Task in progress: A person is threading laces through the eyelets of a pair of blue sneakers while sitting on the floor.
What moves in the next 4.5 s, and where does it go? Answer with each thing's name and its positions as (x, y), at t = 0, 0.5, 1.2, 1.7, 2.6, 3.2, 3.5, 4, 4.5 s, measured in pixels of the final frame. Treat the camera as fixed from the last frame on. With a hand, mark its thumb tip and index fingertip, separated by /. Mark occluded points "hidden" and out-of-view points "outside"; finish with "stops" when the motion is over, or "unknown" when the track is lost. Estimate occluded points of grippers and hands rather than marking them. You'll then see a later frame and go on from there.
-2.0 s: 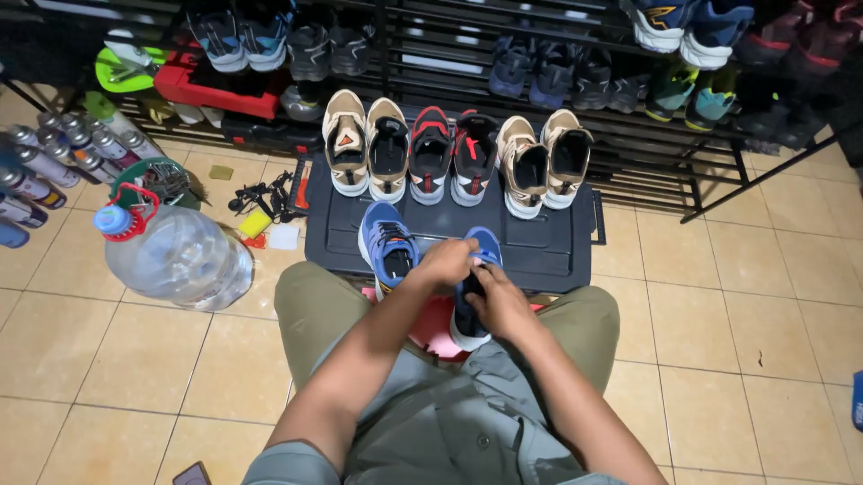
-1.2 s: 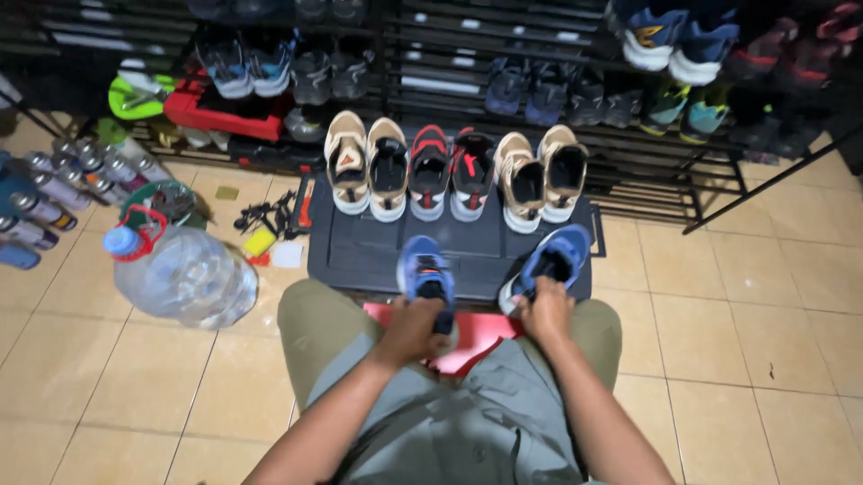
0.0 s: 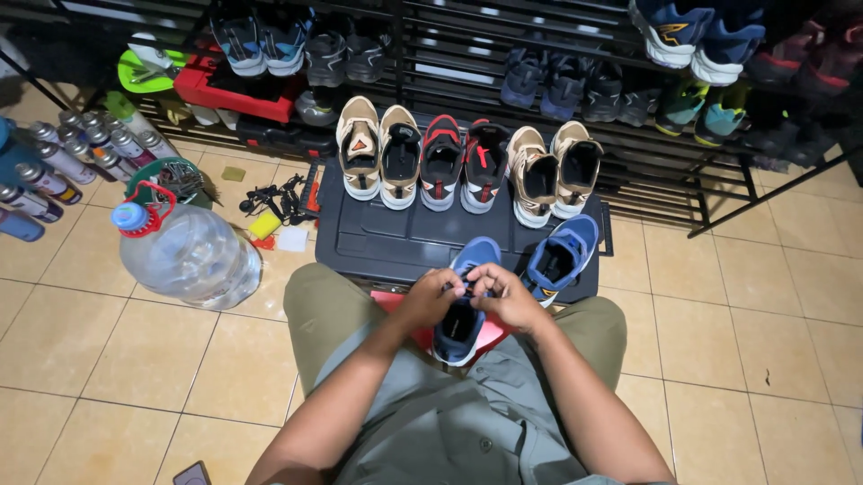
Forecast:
black shoelace: (467, 286) (470, 283) (457, 280) (455, 277) (453, 269) (471, 276) (486, 279) (484, 280) (476, 280)
left hand: (465, 290)/(461, 288) (450, 268)/(450, 291) (434, 266)/(436, 288) (411, 253)/(422, 269) (434, 284)/(409, 266) (445, 296)/(458, 272) (451, 307)/(465, 277) (450, 304)/(464, 277) (444, 301)/(453, 273)
right hand: (470, 304)/(466, 277) (495, 304)/(495, 301) (528, 292)/(522, 297) (586, 270)/(580, 279) (536, 292)/(538, 285) (473, 304)/(476, 300) (498, 262)/(496, 270) (495, 289)/(499, 294) (478, 292)/(494, 303)

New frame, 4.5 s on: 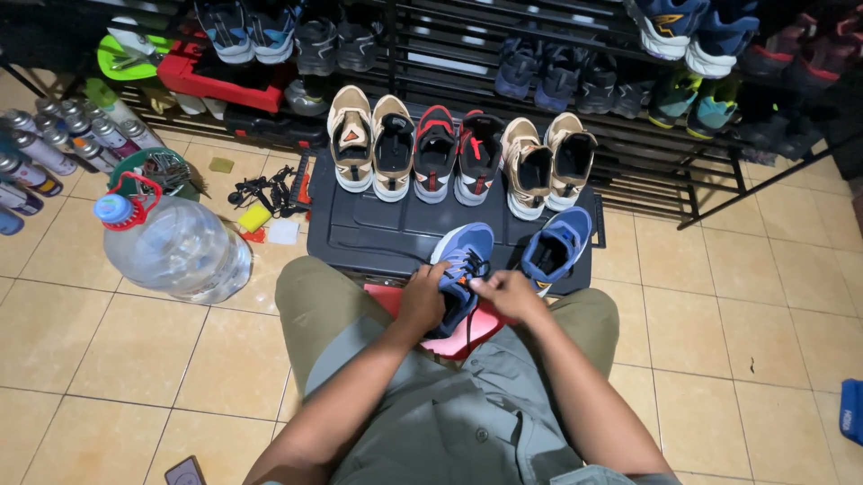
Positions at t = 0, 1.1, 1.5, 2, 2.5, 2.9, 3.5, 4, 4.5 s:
black shoelace: (471, 273) (480, 267) (475, 274) (472, 269) (456, 276) (457, 283) (506, 299) (504, 289) (485, 281)
right hand: (472, 285)/(488, 296) (538, 245)/(532, 247) (472, 292)/(484, 295) (521, 250)/(517, 259) (451, 297)/(449, 284) (455, 312)/(456, 307) (595, 309)/(589, 314) (596, 275)/(609, 292) (516, 291)/(514, 282)

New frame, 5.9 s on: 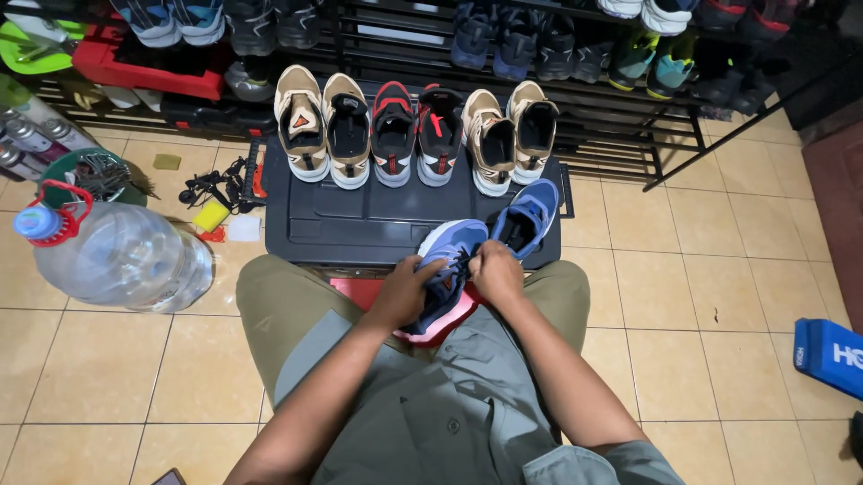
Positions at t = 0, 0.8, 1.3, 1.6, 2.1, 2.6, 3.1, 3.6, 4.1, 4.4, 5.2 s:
left hand: (420, 286)/(444, 261) (418, 286)/(442, 264) (421, 288)/(446, 264) (421, 289)/(447, 266) (423, 289)/(445, 269) (421, 290)/(445, 265) (424, 290)/(441, 260) (421, 292)/(436, 259) (422, 298)/(442, 267) (412, 291)/(425, 257) (411, 299)/(424, 261)
right hand: (477, 258)/(479, 257) (501, 243)/(504, 241) (462, 265)/(465, 265) (503, 233)/(500, 223) (457, 276)/(456, 270) (529, 216)/(522, 209) (491, 247)/(489, 248) (460, 275)/(457, 262) (468, 275)/(471, 270) (463, 258)/(470, 248) (465, 254)/(465, 261)

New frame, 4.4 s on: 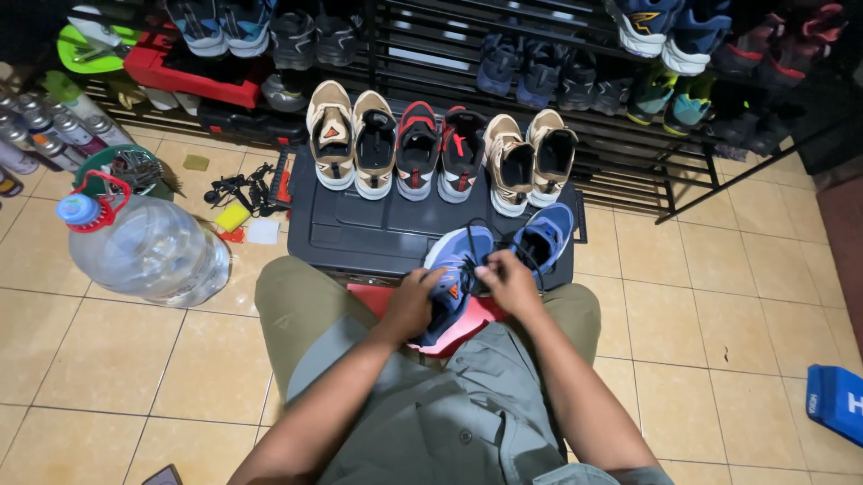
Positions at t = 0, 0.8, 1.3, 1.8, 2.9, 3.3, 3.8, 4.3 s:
black shoelace: (476, 263) (469, 271) (475, 272) (471, 269) (471, 267) (494, 259) (470, 268) (475, 263)
left hand: (428, 300)/(444, 269) (428, 308)/(442, 272) (423, 306)/(437, 272) (427, 296)/(437, 272) (433, 283)/(439, 267) stops
right hand: (481, 272)/(488, 263) (482, 269)/(482, 276) (494, 266)/(493, 271) (495, 268)/(494, 271) (464, 283)/(467, 282) (572, 238)/(563, 247) (476, 275)/(476, 278) (501, 255)/(500, 265)

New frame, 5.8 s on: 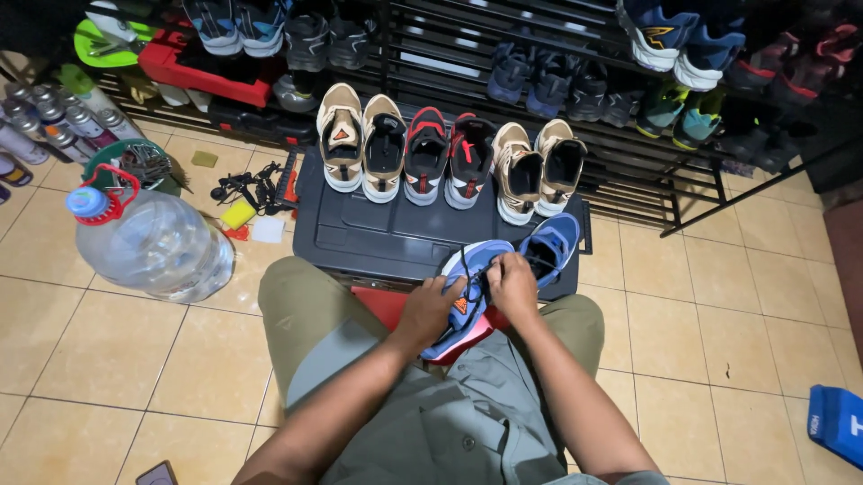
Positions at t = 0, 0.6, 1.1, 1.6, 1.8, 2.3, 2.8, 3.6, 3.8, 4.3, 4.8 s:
left hand: (445, 302)/(465, 279) (443, 300)/(463, 281) (441, 304)/(462, 281) (445, 298)/(464, 281) (443, 300)/(464, 281) (445, 302)/(465, 281) (443, 302)/(464, 282) (447, 297)/(460, 281) (449, 296)/(456, 282) (449, 299)/(453, 282) (439, 300)/(443, 279)
right hand: (494, 267)/(495, 268) (473, 285)/(480, 284) (512, 270)/(509, 251) (503, 265)/(507, 266) (557, 236)/(557, 233) (475, 289)/(476, 289) (479, 282)/(474, 274) (513, 227)/(518, 197) (488, 308)/(486, 310) (471, 292)/(474, 294) (491, 277)/(488, 287)

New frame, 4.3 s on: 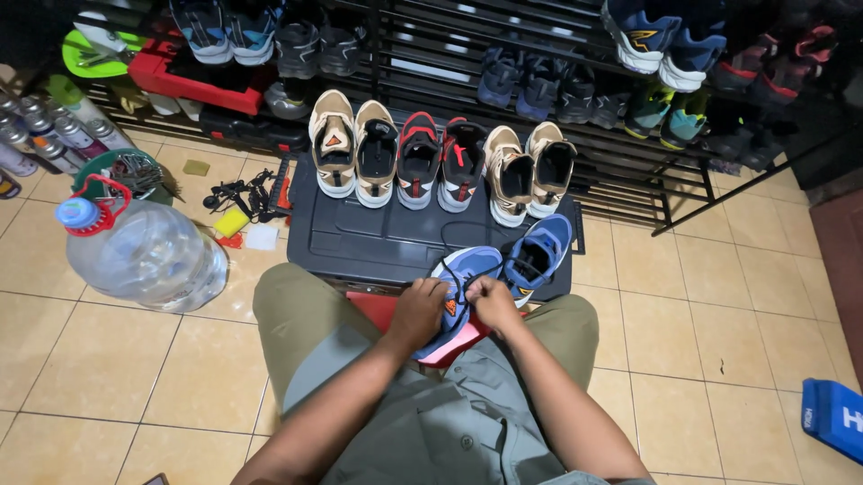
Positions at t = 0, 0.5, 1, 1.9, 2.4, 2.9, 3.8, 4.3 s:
blue sneaker with orange logo: (454, 302) (453, 300) (447, 290) (447, 284) (445, 283) (443, 279) (444, 282) (452, 287)
black shoelace: (467, 282) (471, 280) (465, 272) (465, 265) (461, 265) (457, 261) (463, 265) (472, 274)
left hand: (444, 301)/(448, 285) (434, 303)/(437, 282) (425, 292)/(427, 272) (427, 289)/(427, 265) (426, 287)/(425, 264) (422, 284)/(421, 263) (423, 286)/(423, 266) (427, 294)/(435, 271)
right hand: (466, 294)/(469, 296) (485, 279)/(482, 289) (474, 292)/(479, 288) (484, 273)/(485, 278) (471, 277)/(479, 277) (499, 274)/(500, 276) (501, 279)/(498, 276) (487, 291)/(480, 263)

